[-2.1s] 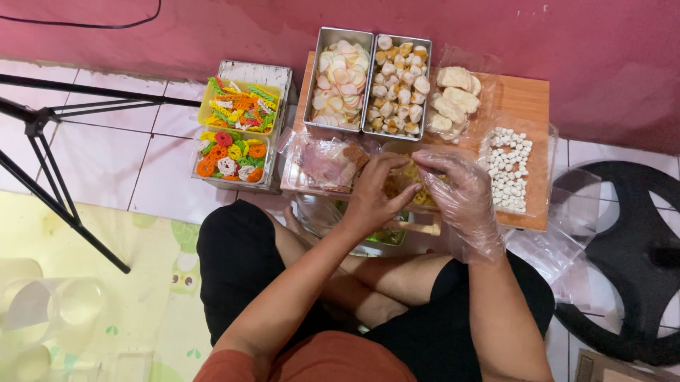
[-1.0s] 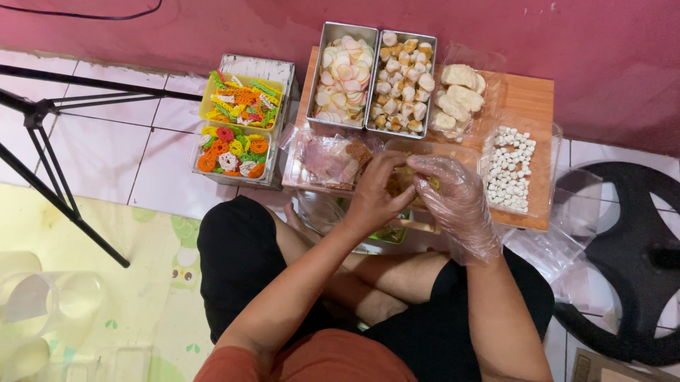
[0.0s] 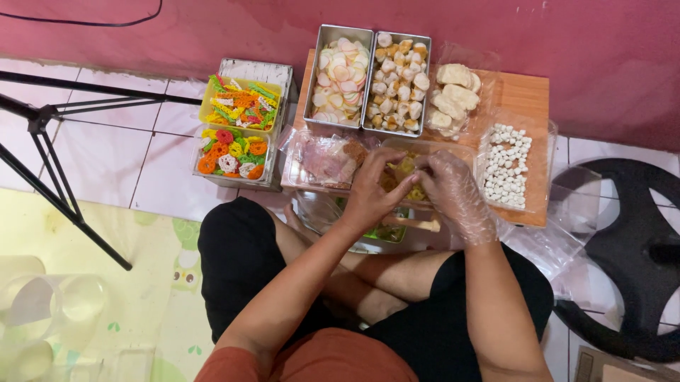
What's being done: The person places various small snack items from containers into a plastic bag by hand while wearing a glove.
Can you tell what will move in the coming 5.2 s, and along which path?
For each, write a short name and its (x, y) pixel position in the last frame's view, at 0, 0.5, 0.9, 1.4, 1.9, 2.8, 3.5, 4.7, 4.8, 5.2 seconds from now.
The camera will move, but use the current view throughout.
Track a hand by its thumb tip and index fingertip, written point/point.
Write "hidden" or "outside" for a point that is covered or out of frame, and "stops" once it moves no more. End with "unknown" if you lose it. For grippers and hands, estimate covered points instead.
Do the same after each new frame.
right hand: (415, 173)/(421, 168) (413, 169)/(416, 160) (419, 160)/(420, 152) (423, 161)/(422, 148) (414, 180)/(419, 175) (407, 166)/(411, 158) (407, 164)/(410, 159) (415, 176)/(415, 170) (417, 173)/(414, 168) (425, 160)/(421, 154)

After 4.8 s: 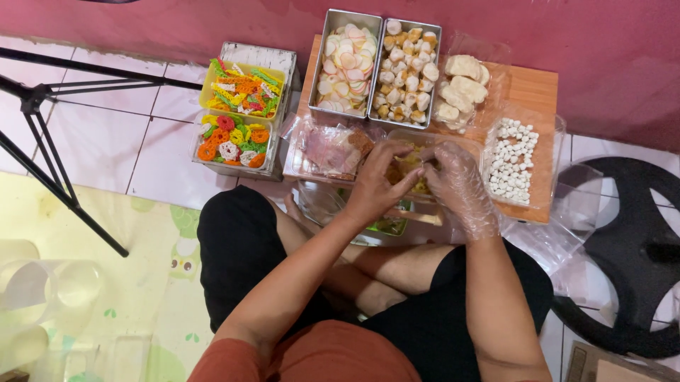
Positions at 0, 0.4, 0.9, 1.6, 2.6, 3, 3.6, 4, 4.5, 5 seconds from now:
right hand: (423, 165)/(421, 159) (433, 152)/(430, 145) (419, 157)/(415, 150) (417, 158)/(415, 151) (423, 183)/(422, 165) (419, 162)/(423, 157) (421, 156)/(417, 146) (418, 183)/(416, 162) (417, 160)/(423, 157) (420, 157)/(415, 146)

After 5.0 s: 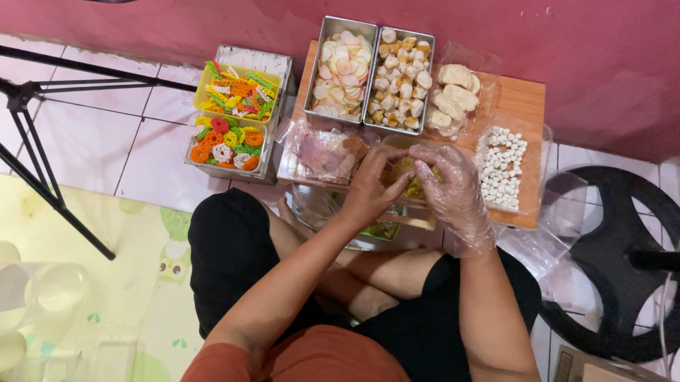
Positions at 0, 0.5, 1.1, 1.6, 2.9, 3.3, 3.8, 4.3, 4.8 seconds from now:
small clear plastic bag with macaroni: (394, 174) (395, 166) (399, 179) (378, 202) (319, 228) (324, 224) (339, 218) (328, 212) (324, 213)
left hand: (411, 171)/(405, 153) (411, 167)/(398, 146) (393, 160)/(392, 155) (368, 191)/(367, 190) (301, 209)/(304, 203) (304, 213)/(310, 207) (310, 213)/(306, 207) (309, 209)/(299, 207) (304, 197)/(298, 201)
right hand: (414, 162)/(409, 152) (412, 178)/(414, 137) (406, 170)/(412, 156) (386, 197)/(391, 195) (346, 245)/(343, 240) (348, 245)/(347, 236) (376, 246)/(381, 243) (359, 248)/(352, 238) (426, 157)/(428, 150)

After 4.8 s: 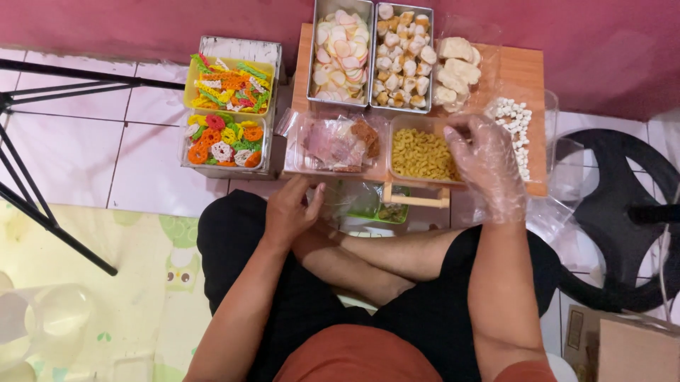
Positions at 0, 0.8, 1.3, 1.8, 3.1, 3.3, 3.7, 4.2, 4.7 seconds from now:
left hand: (323, 188)/(316, 192) (390, 229)/(375, 232) (399, 226)/(391, 218) (390, 221)/(386, 211) (387, 216)/(383, 216) (388, 217)/(382, 215) (388, 228)/(386, 222) (386, 225)/(383, 222) (382, 213)/(371, 216)
right hand: (446, 134)/(447, 126) (469, 136)/(467, 127) (511, 128)/(511, 119) (547, 127)/(544, 127) (511, 134)/(505, 129) (502, 138)/(500, 131) (478, 142)/(478, 133) (471, 141)/(468, 138) (460, 139)/(457, 133)

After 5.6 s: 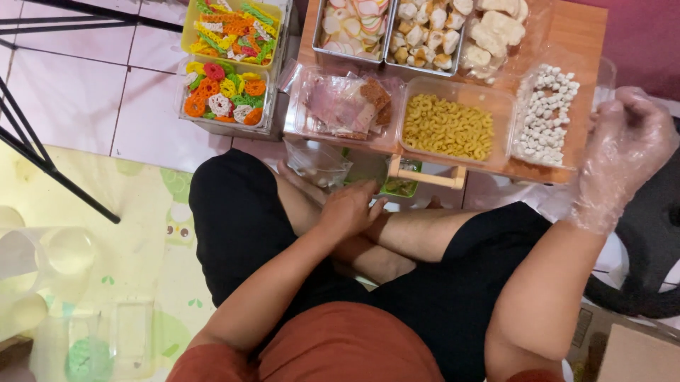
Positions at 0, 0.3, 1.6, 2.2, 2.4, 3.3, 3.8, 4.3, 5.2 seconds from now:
left hand: (384, 201)/(372, 196) (383, 198)/(374, 197) (378, 180)/(377, 164) (384, 187)/(384, 178) (384, 201)/(383, 203) (402, 151)/(387, 133) (413, 131)/(420, 145) (417, 143)/(418, 150) (415, 138)/(413, 140)
right hand: (614, 107)/(617, 101) (595, 105)/(593, 100) (572, 109)/(568, 105) (565, 109)/(560, 104) (565, 106)/(561, 99) (435, 152)/(439, 150) (433, 157)/(433, 152) (432, 154)/(431, 140) (429, 155)/(439, 146)

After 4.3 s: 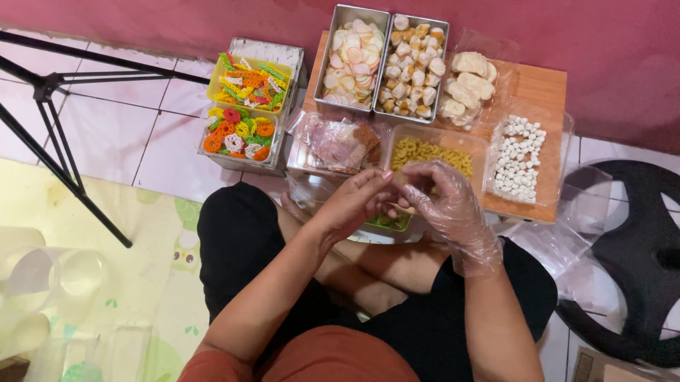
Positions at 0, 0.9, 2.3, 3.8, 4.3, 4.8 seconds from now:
small empty clear plastic bag: (393, 191) (397, 190) (396, 186) (405, 189) (404, 191) (409, 190)
left hand: (392, 174)/(395, 181) (391, 171)/(392, 173) (401, 176)/(397, 167) (413, 210)/(417, 173) (411, 204)/(418, 172) (414, 200)/(429, 167)
right hand: (404, 183)/(403, 172) (400, 184)/(408, 176) (400, 185)/(403, 175) (409, 192)/(407, 188) (402, 205)/(409, 195) (412, 186)/(405, 166)

